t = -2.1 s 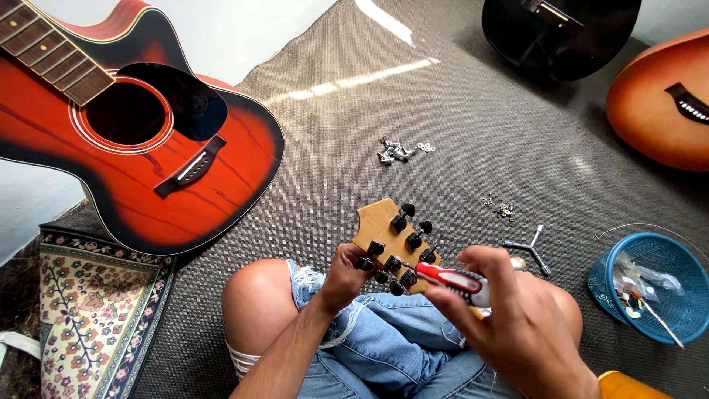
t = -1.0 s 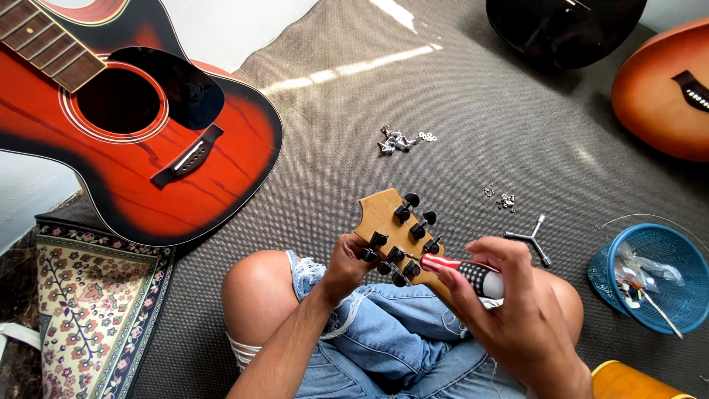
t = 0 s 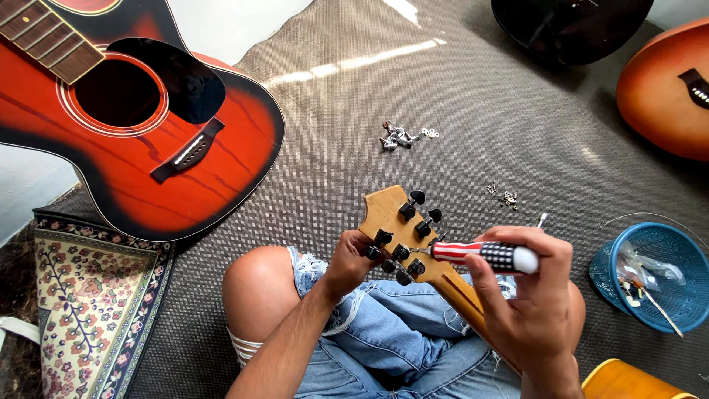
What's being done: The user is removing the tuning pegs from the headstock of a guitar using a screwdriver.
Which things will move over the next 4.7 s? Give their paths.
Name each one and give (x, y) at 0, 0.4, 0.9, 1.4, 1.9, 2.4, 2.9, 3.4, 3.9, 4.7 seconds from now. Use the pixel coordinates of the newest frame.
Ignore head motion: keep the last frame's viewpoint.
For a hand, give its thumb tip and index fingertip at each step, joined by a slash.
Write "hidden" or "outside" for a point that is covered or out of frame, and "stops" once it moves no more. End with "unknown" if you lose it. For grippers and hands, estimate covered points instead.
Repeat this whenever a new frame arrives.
stars-and-stripes screwdriver: (483, 256) (467, 271) (439, 268) (438, 267) (437, 268) (439, 267) (441, 267) (438, 267) (441, 266) (431, 268)
right hand: (473, 263)/(510, 238) (438, 267)/(436, 256) (419, 259)/(417, 255) (416, 260)/(417, 252) (416, 259)/(417, 249) (416, 261)/(417, 247) stops

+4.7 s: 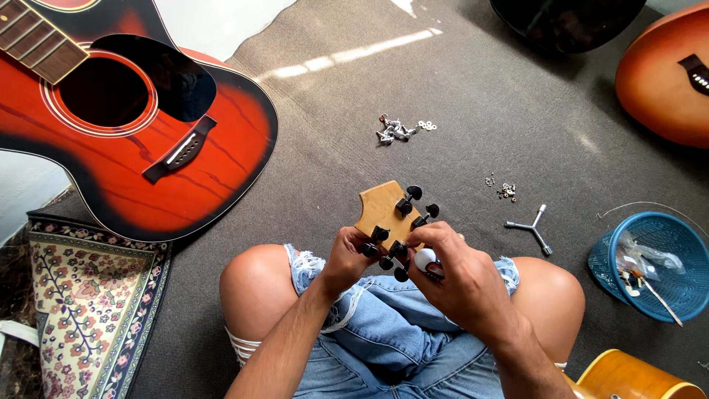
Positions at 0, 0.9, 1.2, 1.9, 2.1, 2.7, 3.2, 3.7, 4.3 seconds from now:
stars-and-stripes screwdriver: (429, 264) (544, 153) (543, 173) (520, 177) (521, 177) (522, 174) (545, 167) (511, 281) (490, 284)
natural wood guitar with black tuning pegs: (395, 229) (417, 248) stops
left hand: (391, 251)/(395, 244) (399, 250)/(400, 240) (404, 247)/(400, 245) (396, 238)/(395, 248) (406, 239)/(400, 248) (407, 243)/(400, 251) (413, 248)/(403, 257) (404, 257)/(407, 257) (407, 261)/(411, 262)
right hand: (410, 256)/(412, 240) (521, 144)/(534, 138) (525, 173)/(535, 169) (507, 183)/(515, 176) (506, 180)/(515, 174) (507, 177)/(518, 170) (562, 138)/(564, 128) (509, 281)/(545, 272) (477, 283)/(514, 278)

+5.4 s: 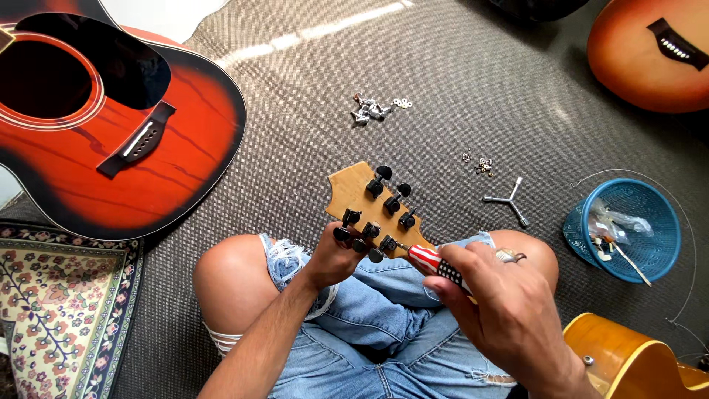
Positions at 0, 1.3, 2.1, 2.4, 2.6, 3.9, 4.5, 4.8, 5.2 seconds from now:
stars-and-stripes screwdriver: (439, 265) (447, 262) (448, 264) (449, 266) (448, 273) (449, 270) (463, 255) (451, 264) (426, 257)
right hand: (431, 287)/(441, 255) (444, 276)/(465, 248) (440, 276)/(448, 244) (446, 270)/(456, 237) (435, 285)/(453, 243) (426, 280)/(454, 242) (449, 266)/(493, 229) (422, 259)/(429, 253) (398, 256)/(405, 244)

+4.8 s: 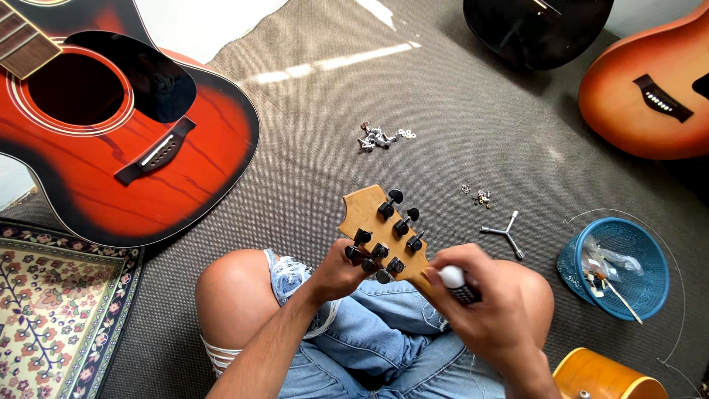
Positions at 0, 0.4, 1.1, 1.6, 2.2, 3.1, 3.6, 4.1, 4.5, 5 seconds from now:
stars-and-stripes screwdriver: (458, 284) (433, 276) (429, 282) (437, 282) (523, 161) (487, 183) (451, 207) (445, 209) (513, 194) (538, 214)
natural wood guitar with black tuning pegs: (395, 247) (396, 247) (396, 246) (397, 247) (399, 248) (399, 246) (392, 253) (392, 254) (396, 257) (357, 265)
left hand: (385, 262)/(385, 268) (385, 262)/(387, 264) (385, 261)/(387, 263) (385, 263)/(385, 266) (395, 256)/(381, 268) (401, 252)/(398, 260) (380, 248)/(377, 254) (373, 248)/(372, 248) (324, 214)/(349, 206) (318, 252)/(304, 222)
right hand: (430, 277)/(437, 272) (406, 274)/(413, 263) (414, 281)/(411, 272) (412, 279)/(418, 268) (500, 156)/(511, 155) (473, 188)/(482, 183) (444, 215)/(452, 207) (440, 219)/(447, 204) (508, 182)/(522, 182) (529, 218)/(545, 210)

